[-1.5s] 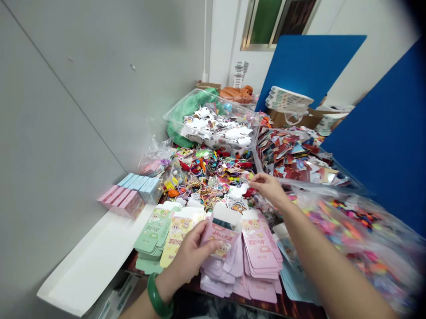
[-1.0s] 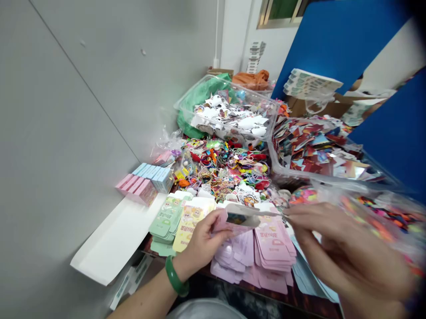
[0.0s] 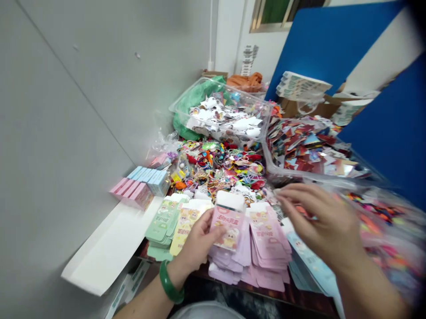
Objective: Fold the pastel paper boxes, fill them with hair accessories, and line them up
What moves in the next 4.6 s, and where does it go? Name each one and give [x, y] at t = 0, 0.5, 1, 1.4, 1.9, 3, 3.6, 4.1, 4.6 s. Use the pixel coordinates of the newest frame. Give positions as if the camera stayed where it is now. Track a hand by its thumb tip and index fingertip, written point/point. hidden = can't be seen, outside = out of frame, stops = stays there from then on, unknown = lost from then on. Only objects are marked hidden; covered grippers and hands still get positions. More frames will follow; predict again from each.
pink paper box: [227, 226] [227, 225] [227, 225] [236, 225] [229, 221] [223, 228] [216, 218] [219, 220] [231, 227]
neon yellow hair clip: hidden hidden [375, 194] [303, 184] hidden hidden hidden hidden hidden
clear packet with pink hair accessory: hidden hidden hidden hidden hidden [230, 169] [227, 179] [257, 184] hidden
left hand: [226, 227]/[224, 212] [229, 221]/[224, 209] [231, 221]/[225, 209] [238, 224]/[237, 212] [230, 221]/[229, 208] [225, 228]/[224, 219] [217, 214]/[216, 207] [220, 222]/[221, 207] [233, 232]/[234, 211]

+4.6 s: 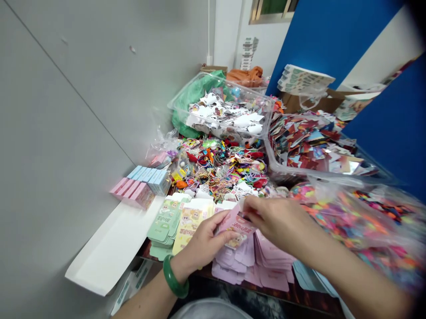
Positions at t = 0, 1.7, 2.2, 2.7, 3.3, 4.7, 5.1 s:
pink paper box: [236, 228] [229, 220] [230, 218] [237, 227] [239, 222] [242, 225] [239, 221]
small packet with white hair accessory: hidden [254, 167] [260, 177] [240, 213] hidden hidden hidden
left hand: [238, 233]/[239, 211] [231, 228]/[228, 215] [231, 223]/[230, 213] [245, 231]/[241, 226] [241, 229]/[240, 219] [241, 220]/[239, 220] [235, 226]/[242, 223]
right hand: [249, 210]/[249, 215] [255, 170]/[251, 170] [265, 174]/[264, 176] [245, 215]/[237, 216] [254, 209]/[247, 200] [248, 222]/[244, 220] [253, 226]/[244, 221]

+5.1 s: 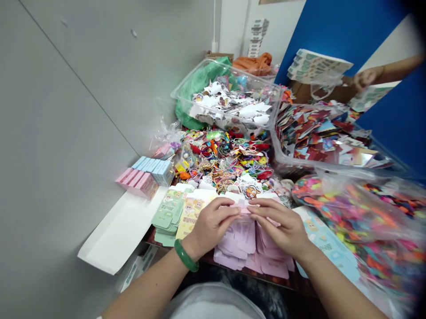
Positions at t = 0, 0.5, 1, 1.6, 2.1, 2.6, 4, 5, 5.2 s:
pink paper box: [242, 209] [245, 212] [151, 182] stops
pink paper box: [269, 237] [269, 237] [269, 237] [269, 237] [285, 229] [295, 232] hidden [253, 254] [248, 259]
left hand: [238, 215]/[244, 212] [243, 222]/[244, 208] [147, 190]/[143, 184] [153, 189]/[147, 184] [192, 189]/[187, 181] [225, 209]/[227, 204] [271, 237]/[283, 226] [250, 223]/[230, 188] [242, 214]/[233, 205]
right hand: [256, 215]/[247, 210] [264, 220]/[251, 213] unknown

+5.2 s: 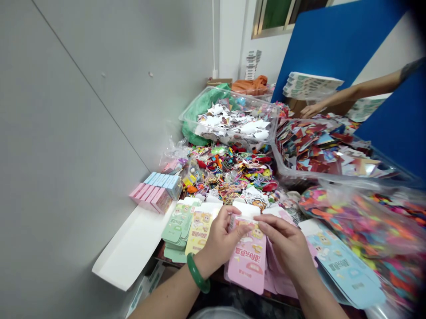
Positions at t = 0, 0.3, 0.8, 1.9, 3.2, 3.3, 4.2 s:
pink paper box: [249, 252] [245, 262] [241, 244] [250, 232] [234, 211] [233, 212] [230, 211]
grey picture card: hidden hidden hidden hidden [300, 159] [295, 163] [233, 200]
left hand: [249, 226]/[239, 218] [250, 229]/[241, 212] [260, 253]/[259, 241] [239, 206]/[240, 203] [238, 210]/[235, 204] [236, 211]/[234, 204] [230, 212]/[229, 202]
right hand: [259, 225]/[255, 219] [256, 228]/[254, 236] [253, 224]/[253, 222] [259, 197]/[247, 198] [316, 151]/[321, 151] [308, 157]/[314, 157] [268, 182]/[267, 185]

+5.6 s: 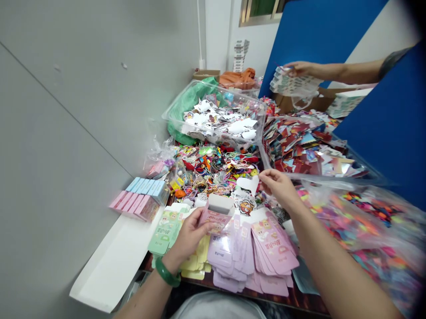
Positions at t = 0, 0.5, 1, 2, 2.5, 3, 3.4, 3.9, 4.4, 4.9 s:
pink paper box: [217, 219] [225, 219] [226, 218] [225, 224] [229, 222] [226, 225] [229, 226] [242, 232] [233, 235] [238, 250]
grey picture card: [218, 209] [229, 211] hidden hidden hidden hidden hidden hidden hidden hidden
white die-cut sticker: [249, 184] [249, 200] [239, 210] hidden hidden hidden hidden hidden hidden hidden
pink hair clip: hidden hidden hidden hidden hidden hidden [380, 201] [314, 186] [254, 216] [246, 231]
left hand: [216, 222]/[214, 213] [225, 225]/[224, 213] [223, 227]/[224, 215] [228, 229]/[227, 215] [228, 227]/[227, 214] [227, 217]/[223, 208] [231, 219]/[226, 209] [242, 230]/[241, 220] [231, 235]/[232, 225] [239, 246]/[240, 237]
right hand: [257, 174]/[260, 178] [259, 188]/[260, 184] [257, 212]/[247, 212] [235, 211]/[228, 215] [241, 210]/[236, 217] [366, 211]/[368, 214] [373, 203]/[381, 208] [305, 193]/[303, 194] [251, 221]/[248, 225] [248, 236]/[245, 241]

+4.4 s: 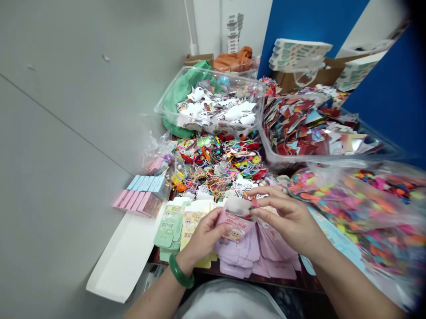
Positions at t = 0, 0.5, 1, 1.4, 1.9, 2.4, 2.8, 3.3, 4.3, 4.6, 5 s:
pink paper box: [234, 224] [241, 240] [237, 235] [235, 231] [234, 227] [227, 223] [227, 223] [221, 215] [232, 217] [234, 216] [237, 221]
pink hair clip: [254, 204] [248, 220] [242, 212] hidden hidden hidden hidden hidden hidden hidden hidden
small clear packet of hair accessories: hidden hidden hidden hidden hidden hidden [217, 164] [228, 151] [240, 202] hidden hidden
left hand: [233, 225]/[233, 214] [241, 235]/[242, 226] [239, 228]/[241, 221] [237, 227]/[238, 218] [234, 227]/[234, 216] [227, 223]/[227, 214] [226, 223]/[227, 214] [220, 214]/[220, 206] [231, 217]/[230, 206] [234, 218]/[232, 207] [237, 223]/[232, 211]
right hand: [251, 210]/[249, 213] [249, 224]/[247, 230] [245, 215]/[239, 220] [244, 218]/[237, 218] [240, 211]/[240, 217] [229, 175]/[227, 179] [213, 166]/[215, 164] [225, 148]/[235, 150] [238, 198]/[241, 203] [244, 206]/[236, 207] [251, 208]/[249, 206]

